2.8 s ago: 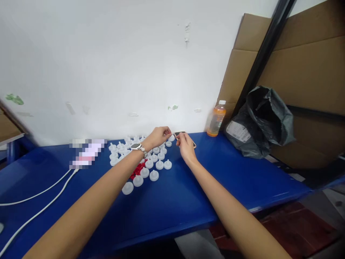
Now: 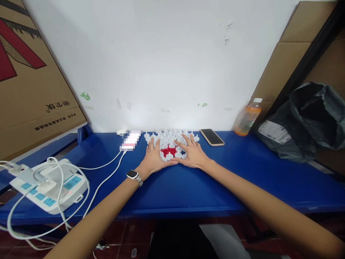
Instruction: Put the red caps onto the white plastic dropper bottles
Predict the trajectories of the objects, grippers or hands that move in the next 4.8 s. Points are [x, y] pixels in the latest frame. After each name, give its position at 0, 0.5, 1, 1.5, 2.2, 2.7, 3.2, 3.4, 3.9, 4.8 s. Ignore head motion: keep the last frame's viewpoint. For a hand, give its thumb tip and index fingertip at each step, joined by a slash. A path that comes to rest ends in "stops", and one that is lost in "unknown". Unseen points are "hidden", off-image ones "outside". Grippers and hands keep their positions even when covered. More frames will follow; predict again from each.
left hand: [176, 163]/[160, 139] [176, 162]/[161, 138] [165, 158]/[165, 153] [162, 164]/[161, 162] [169, 153]/[172, 156] [164, 149]/[164, 149] [165, 152]/[165, 153] [164, 147]/[164, 148] [172, 158]/[167, 156] [158, 147]/[156, 144]

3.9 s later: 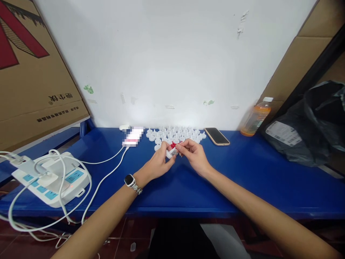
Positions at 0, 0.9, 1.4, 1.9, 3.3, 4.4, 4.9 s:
white plastic dropper top: [170, 153] [172, 154] [171, 161] stops
white plastic dropper top: hidden hidden hidden hidden [163, 145] [163, 143] [157, 153]
left hand: [177, 155]/[172, 153] [162, 144]/[160, 140] [159, 146]/[159, 146] [160, 148]/[161, 148] [159, 137]/[160, 143] [166, 142]/[165, 143] [162, 151]/[161, 151]
right hand: [177, 147]/[181, 149] [175, 151]/[177, 153] [175, 149]/[174, 150] [171, 146]/[172, 147] [168, 140]/[171, 143] [170, 138]/[172, 141] [171, 143]/[170, 145]

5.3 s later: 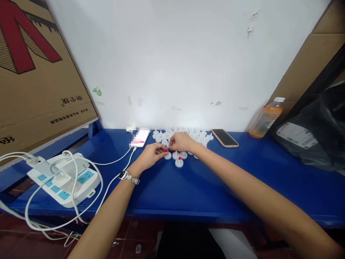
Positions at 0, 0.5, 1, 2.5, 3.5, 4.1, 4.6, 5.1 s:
left hand: [170, 153]/[168, 153] [170, 149]/[168, 147] [178, 150]/[176, 151] unknown
right hand: [171, 149]/[172, 149] [173, 146]/[174, 148] [183, 140]/[185, 143] [175, 138]/[180, 144] [170, 138]/[170, 141] [168, 149]/[170, 149] [178, 142]/[181, 143] [176, 141]/[180, 145]

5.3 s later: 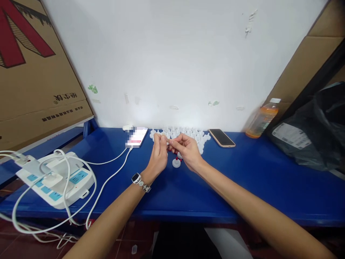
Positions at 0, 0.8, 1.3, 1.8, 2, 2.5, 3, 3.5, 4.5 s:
white plastic dropper top: hidden hidden hidden [175, 147] [174, 147] [171, 143] [165, 139] hidden hidden
left hand: [165, 137]/[166, 142] [159, 135]/[161, 140] [174, 146]/[173, 138] [178, 151]/[180, 146] [177, 151]/[179, 145] [173, 146]/[174, 142] [167, 140]/[169, 137] [162, 138]/[163, 139] [170, 145]/[169, 140]
right hand: [169, 141]/[175, 145] [167, 138]/[167, 138] [176, 137]/[176, 138] [186, 158]/[189, 161] [186, 153]/[188, 154] [175, 135]/[178, 141] [169, 132]/[173, 142] [175, 141]/[174, 143] [173, 137]/[172, 140]

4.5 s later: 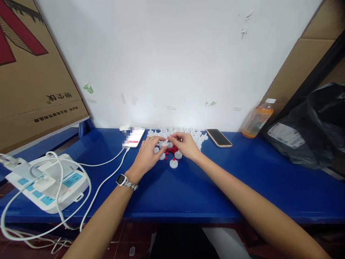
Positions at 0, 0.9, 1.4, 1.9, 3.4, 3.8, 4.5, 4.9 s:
white plastic dropper top: [163, 143] [166, 142] [162, 142] [162, 136] hidden hidden hidden hidden
left hand: [167, 146]/[167, 141] [162, 139]/[166, 141] unknown
right hand: [170, 138]/[169, 140] [171, 139]/[173, 140] [166, 138]/[169, 141] [164, 131]/[168, 133] [161, 136]/[163, 141] [166, 157]/[171, 157] [173, 143]/[175, 144] [176, 141]/[176, 146]

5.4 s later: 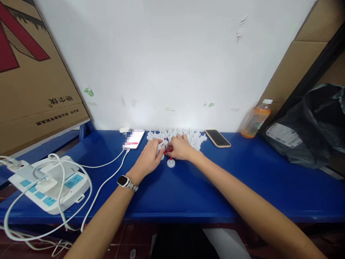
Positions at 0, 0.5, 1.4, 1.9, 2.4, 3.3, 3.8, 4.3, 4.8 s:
white plastic dropper top: [161, 146] [164, 147] [164, 147] [158, 137] hidden hidden hidden hidden hidden
white plastic dropper top: hidden hidden hidden hidden hidden [156, 143] [160, 144] [166, 146] [167, 147]
left hand: [164, 148]/[164, 145] [168, 150]/[167, 145] [170, 151]/[169, 146] [151, 142]/[151, 141] [151, 147]/[153, 148] [159, 145]/[159, 140] [163, 147]/[163, 142] [169, 150]/[169, 144] [170, 150]/[171, 142]
right hand: [166, 154]/[169, 154] [170, 140]/[169, 138] [168, 143]/[175, 144] [161, 135]/[162, 136] [156, 136]/[158, 135] [165, 152]/[167, 153] [167, 143]/[169, 144] [170, 139]/[172, 141] [169, 141]/[173, 143]

